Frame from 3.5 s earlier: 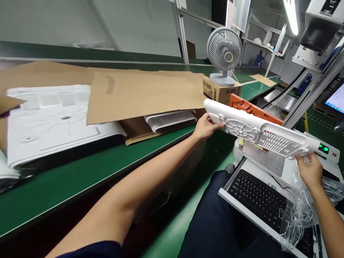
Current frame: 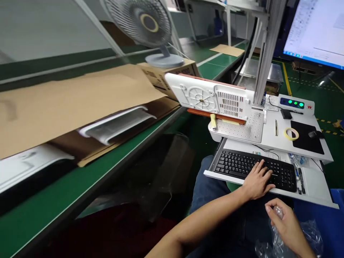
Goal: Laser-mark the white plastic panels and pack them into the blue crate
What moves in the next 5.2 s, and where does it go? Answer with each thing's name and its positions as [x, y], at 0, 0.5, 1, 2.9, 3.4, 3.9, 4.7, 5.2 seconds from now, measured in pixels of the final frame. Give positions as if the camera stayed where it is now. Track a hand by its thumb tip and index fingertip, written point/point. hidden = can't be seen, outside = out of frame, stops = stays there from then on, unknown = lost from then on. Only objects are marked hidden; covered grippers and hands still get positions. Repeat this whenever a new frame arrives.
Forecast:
clear plastic bag: [288, 238] [265, 205] [248, 180] [257, 181] [257, 189] [245, 192] [257, 171] [257, 148]
left hand: [274, 187]/[272, 172] [263, 244]/[265, 196] [239, 185]/[250, 183] unknown
right hand: [266, 205]/[265, 209] [260, 179]/[260, 183] [258, 182]/[270, 167] [256, 196]/[258, 174] [263, 189]/[258, 191] [260, 188]/[266, 169] [255, 160]/[265, 150] [255, 124]/[265, 133]

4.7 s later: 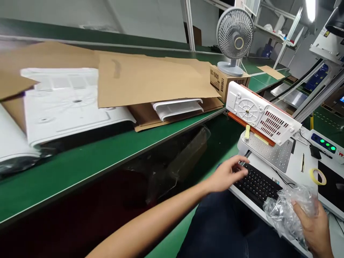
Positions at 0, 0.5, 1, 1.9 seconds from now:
clear plastic bag: [288, 211] [292, 185] [276, 155] [271, 153]
left hand: [248, 173]/[249, 164] [229, 123]/[226, 119] unknown
right hand: [292, 199]/[299, 190] [297, 159]/[302, 172] [275, 138]/[280, 138] [275, 137]/[277, 138]

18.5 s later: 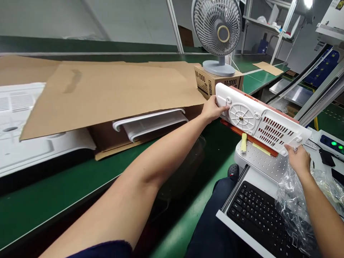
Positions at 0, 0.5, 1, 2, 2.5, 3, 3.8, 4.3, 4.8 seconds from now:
white plastic vented panel: [258, 122] [262, 128] stops
clear plastic bag: [304, 208] [319, 231] hidden outside outside outside outside outside outside
left hand: [230, 109]/[222, 99] [229, 124]/[221, 111] outside/[298, 257] outside outside outside outside outside outside
right hand: [287, 145]/[292, 148] [308, 159]/[311, 157] unknown

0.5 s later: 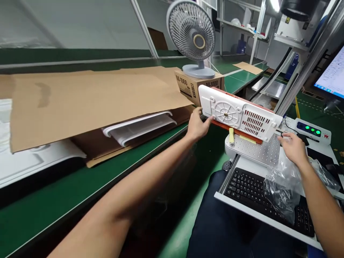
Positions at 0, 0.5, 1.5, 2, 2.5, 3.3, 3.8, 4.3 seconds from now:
clear plastic bag: [290, 185] outside [309, 257] [278, 235] [277, 240] [274, 234] [271, 231] [270, 235]
left hand: [213, 119]/[203, 109] [275, 215]/[278, 207] outside [280, 242]/[280, 230] outside/[290, 255] [272, 246]/[272, 217] [264, 220]/[266, 222] [268, 237]/[270, 243]
right hand: [279, 136]/[282, 135] outside [274, 229]/[266, 226] [284, 239]/[289, 206] [275, 238]/[275, 220] [275, 229]/[273, 217] [276, 238]/[276, 208] [272, 230]/[267, 224]

